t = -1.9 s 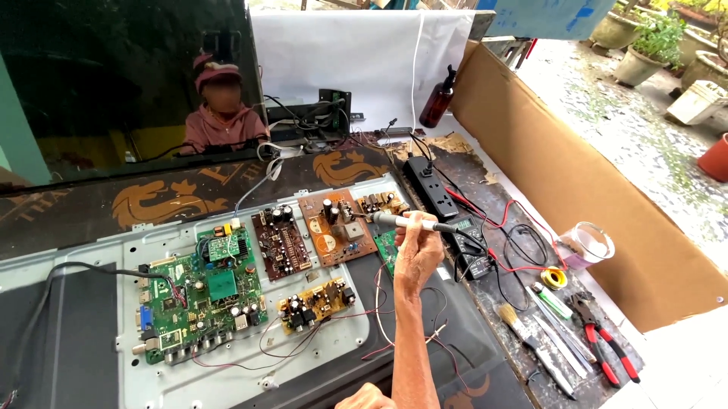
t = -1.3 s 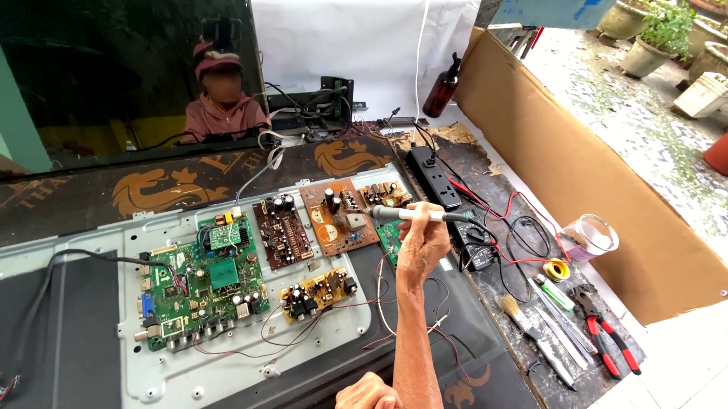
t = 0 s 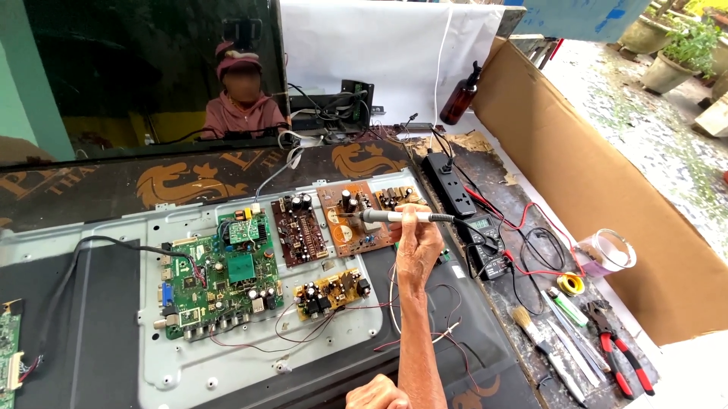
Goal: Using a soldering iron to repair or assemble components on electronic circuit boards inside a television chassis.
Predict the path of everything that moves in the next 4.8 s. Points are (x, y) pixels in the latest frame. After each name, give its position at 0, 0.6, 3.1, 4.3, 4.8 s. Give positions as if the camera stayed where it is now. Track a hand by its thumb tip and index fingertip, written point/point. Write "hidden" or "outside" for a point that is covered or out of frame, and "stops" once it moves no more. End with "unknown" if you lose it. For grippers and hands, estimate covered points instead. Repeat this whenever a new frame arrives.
white and gray soldering iron: (396, 217) (402, 216) (414, 211) (428, 217) (401, 224)
right hand: (410, 206)/(397, 211) (428, 208)/(412, 209) (422, 209)/(412, 210) (457, 212)/(436, 213) (422, 207)/(405, 217)

